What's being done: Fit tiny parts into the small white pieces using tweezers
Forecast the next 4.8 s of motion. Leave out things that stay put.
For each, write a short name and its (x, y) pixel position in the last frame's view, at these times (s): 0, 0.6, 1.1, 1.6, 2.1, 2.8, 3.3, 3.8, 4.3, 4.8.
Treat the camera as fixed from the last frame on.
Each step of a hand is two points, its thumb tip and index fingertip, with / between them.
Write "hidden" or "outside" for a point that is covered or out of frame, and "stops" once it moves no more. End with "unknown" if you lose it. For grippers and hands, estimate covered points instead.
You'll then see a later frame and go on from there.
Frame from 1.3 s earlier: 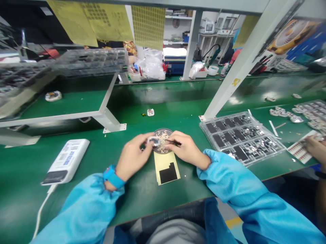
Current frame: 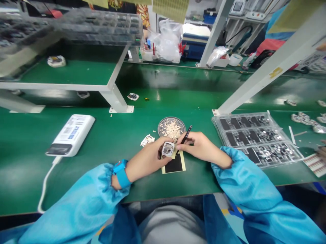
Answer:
black tweezers: (185, 138) (194, 137) (189, 141) (187, 143) (191, 136) (195, 130) (274, 120) (269, 128) (243, 129) (194, 130)
small white plastic housing: (168, 149) (163, 147) (164, 148) (164, 148) (164, 147) (168, 144) (170, 147) (171, 156) (163, 154) (162, 145)
left hand: (170, 158)/(174, 143) (170, 146)/(170, 143) (170, 145)/(170, 142) (170, 145)/(170, 141) (169, 142)/(170, 140) (169, 139)/(167, 137) (175, 149)/(169, 136) (176, 152)/(172, 148) (173, 148)/(172, 146) (166, 136)/(169, 137)
right hand: (176, 147)/(177, 145) (183, 142)/(184, 140) (178, 147)/(177, 144) (176, 148)/(175, 146) (178, 142)/(180, 139) (189, 131)/(188, 135) (265, 126)/(265, 126) (264, 136)/(267, 133) unknown

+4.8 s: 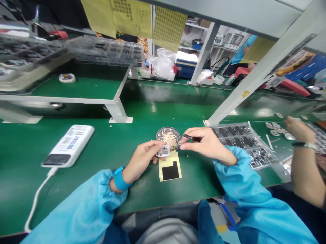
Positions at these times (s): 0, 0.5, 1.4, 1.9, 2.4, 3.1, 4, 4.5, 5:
black tweezers: (190, 138) (179, 141) (180, 141) (180, 142) (180, 142) (177, 142) (176, 138) (178, 135) (183, 138)
small white plastic housing: (163, 150) (164, 145) (165, 145) (166, 145) (166, 145) (168, 145) (169, 143) (172, 140) (172, 145)
tiny dark circuit board: (178, 147) (165, 145) (165, 146) (166, 146) (166, 145) (167, 145) (169, 143) (170, 141) (171, 146)
left hand: (165, 144)/(168, 144) (167, 153)/(166, 139) (168, 151)/(167, 139) (167, 152)/(166, 138) (167, 150)/(166, 139) (169, 149)/(169, 142) (168, 146)/(166, 142) (170, 142)/(168, 139) (167, 148)/(167, 145)
right hand: (181, 148)/(181, 144) (170, 146)/(171, 149) (170, 145)/(172, 150) (170, 144)/(173, 151) (170, 144)/(173, 151) (167, 149)/(167, 144) (164, 145)/(168, 144) (166, 139)/(169, 140) (174, 142)/(175, 142)

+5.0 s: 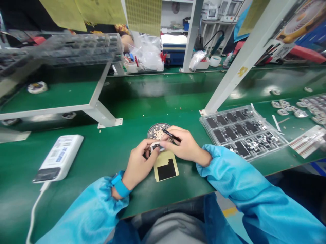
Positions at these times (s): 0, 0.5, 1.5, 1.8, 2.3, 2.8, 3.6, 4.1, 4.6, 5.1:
black tweezers: (172, 136) (171, 138) (164, 147) (168, 149) (171, 150) (175, 137) (176, 136) (169, 145) (171, 144) (174, 140)
small white plastic housing: (157, 147) (151, 147) (150, 151) (136, 159) (128, 172) (124, 144) (110, 109) stops
small white plastic housing: (139, 150) (139, 150) (139, 150) (139, 150) (139, 150) (139, 150) (139, 150) (134, 146) (158, 157) (159, 157)
tiny dark circuit board: (157, 147) (152, 146) (152, 150) (139, 157) (132, 168) (123, 143) (110, 108) stops
left hand: (158, 148)/(159, 144) (158, 148)/(157, 144) (158, 151)/(160, 145) (157, 152)/(160, 147) (159, 157)/(160, 149) (146, 136)/(146, 127) (129, 143)/(130, 139) (138, 148)/(136, 141) (162, 154)/(159, 152) (161, 153)/(160, 152)
right hand: (162, 141)/(163, 142) (163, 146)/(163, 139) (162, 150)/(158, 146) (165, 149)/(159, 149) (167, 153)/(163, 151) (168, 143)/(170, 136) (170, 136)/(170, 139) (164, 149)/(167, 146) (163, 153)/(167, 151) (165, 149)/(169, 149)

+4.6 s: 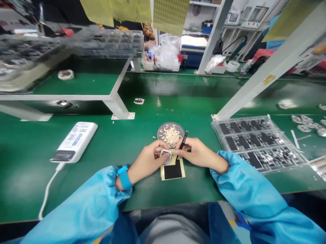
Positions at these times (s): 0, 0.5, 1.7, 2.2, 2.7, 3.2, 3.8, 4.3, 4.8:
black tweezers: (182, 144) (186, 141) (189, 144) (186, 145) (186, 145) (188, 146) (242, 130) (274, 153) (264, 139)
small white plastic housing: (166, 156) (167, 156) (166, 154) (167, 153) (166, 153) (163, 149) (161, 149) (163, 154) (162, 156)
left hand: (171, 154)/(168, 151) (170, 153)/(169, 151) (170, 151)/(167, 149) (169, 153)/(167, 148) (169, 152)/(167, 147) (167, 148)/(164, 143) (168, 148)/(166, 142) (170, 151)/(168, 149) (171, 152)/(167, 152)
right hand: (173, 153)/(176, 152) (177, 149)/(179, 149) (175, 152)/(176, 148) (174, 155)/(175, 150) (173, 154)/(174, 150) (176, 154)/(176, 152) (237, 131)/(233, 141) (265, 157)/(265, 154) (250, 141)/(254, 140)

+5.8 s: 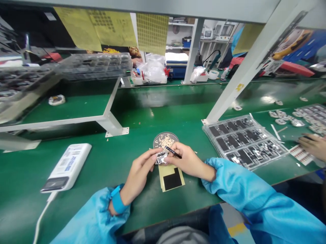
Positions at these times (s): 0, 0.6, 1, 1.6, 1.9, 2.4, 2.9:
black tweezers: (174, 152) (175, 149) (174, 150) (171, 146) (170, 145) (169, 153) (167, 154)
left hand: (156, 154)/(162, 151) (163, 161)/(163, 149) (165, 160)/(165, 150) (162, 157)/(164, 150) (161, 155)/(162, 149) (160, 157)/(164, 149) (160, 159)/(164, 150)
right hand: (164, 161)/(172, 155) (165, 158)/(172, 154) (163, 158)/(164, 153) (158, 155)/(165, 154) (157, 153)/(163, 153) (163, 156)/(162, 153) (167, 157)/(163, 157)

